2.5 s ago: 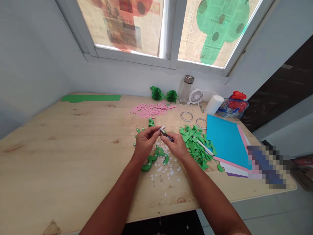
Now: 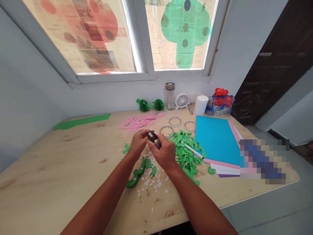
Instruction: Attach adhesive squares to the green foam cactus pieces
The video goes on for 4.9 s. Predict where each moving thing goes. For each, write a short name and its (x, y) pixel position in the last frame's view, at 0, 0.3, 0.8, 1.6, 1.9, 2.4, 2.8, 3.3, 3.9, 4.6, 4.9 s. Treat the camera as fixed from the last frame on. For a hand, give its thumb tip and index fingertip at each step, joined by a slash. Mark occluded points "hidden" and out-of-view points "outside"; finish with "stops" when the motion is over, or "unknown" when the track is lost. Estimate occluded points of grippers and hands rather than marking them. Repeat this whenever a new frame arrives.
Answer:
small thread snips: (155, 139) (151, 144) (146, 148) (145, 148) (152, 144) (168, 133) (170, 131) (175, 136) stops
small white adhesive piece: (150, 134) (138, 140) (137, 147) hidden hidden hidden hidden (132, 160) (136, 180) (131, 195) hidden
left hand: (152, 134)/(152, 133) (135, 140)/(138, 140) (139, 148)/(138, 147) (136, 148)/(134, 148) (130, 148)/(128, 147) (123, 150)/(121, 149) (124, 151)/(123, 151) (131, 161)/(131, 161) (133, 183)/(132, 185) (130, 200)/(130, 201) (129, 188)/(127, 187)
right hand: (148, 141)/(153, 141) (144, 146)/(150, 145) (140, 151)/(148, 150) (141, 152)/(147, 150) (148, 147)/(154, 145) (166, 136)/(171, 134) (170, 133)/(174, 131) (141, 162)/(136, 160) (140, 178)/(141, 182) (128, 201)/(134, 202) (140, 195)/(145, 196)

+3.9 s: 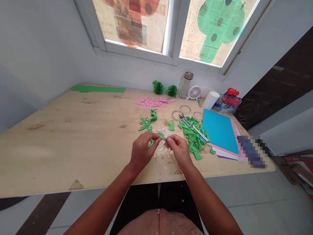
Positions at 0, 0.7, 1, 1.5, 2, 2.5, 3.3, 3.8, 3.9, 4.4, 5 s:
curved green foam cactus piece: (151, 143) (152, 143) (153, 142) (156, 139) (152, 147) (155, 152) (157, 151) stops
small white adhesive piece: (163, 139) (161, 147) hidden hidden hidden hidden hidden hidden hidden hidden hidden
left hand: (162, 140)/(161, 141) (159, 151)/(159, 151) (153, 146)/(153, 145) (155, 141)/(154, 140) (156, 143)/(153, 141) (160, 146)/(159, 140) (160, 149)/(160, 144) (158, 152)/(161, 147) stops
right hand: (167, 138)/(165, 142) (162, 148)/(163, 151) (166, 150)/(168, 152) (168, 149)/(169, 153) (166, 146)/(167, 150) (158, 146)/(160, 150) (160, 151)/(161, 155) stops

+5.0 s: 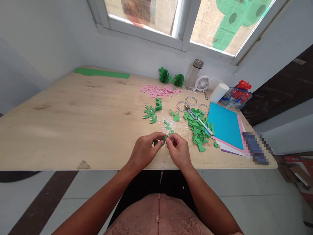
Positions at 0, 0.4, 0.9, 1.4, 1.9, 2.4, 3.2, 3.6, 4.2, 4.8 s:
curved green foam cactus piece: (163, 139) (163, 140) (164, 140) (163, 140) (163, 141) (162, 141) (161, 145) (162, 145) (159, 149) (160, 150)
left hand: (164, 140)/(167, 138) (164, 141)/(167, 138) (165, 142)/(168, 139) (164, 142)/(167, 139) (161, 143)/(166, 137) (161, 143)/(165, 138) (161, 143)/(163, 142) (161, 143)/(161, 143) (163, 142)/(161, 141) (165, 142)/(163, 139)

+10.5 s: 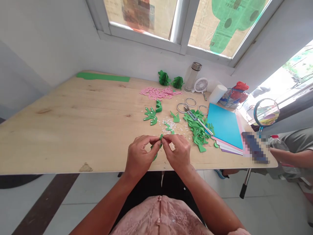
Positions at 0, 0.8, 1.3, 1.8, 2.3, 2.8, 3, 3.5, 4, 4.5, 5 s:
curved green foam cactus piece: (159, 145) (158, 148) (157, 147) (154, 148) (156, 146) stops

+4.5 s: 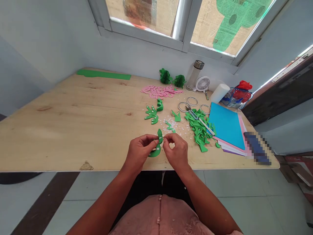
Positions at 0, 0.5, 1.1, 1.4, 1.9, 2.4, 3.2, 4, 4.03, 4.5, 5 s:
curved green foam cactus piece: (158, 145) (159, 145) (157, 143) (157, 141) (160, 138) stops
right hand: (167, 140)/(163, 141) (163, 140)/(162, 141) (170, 139)/(169, 141) (172, 139)/(170, 141) (161, 143)/(162, 145) (162, 142)/(164, 144) stops

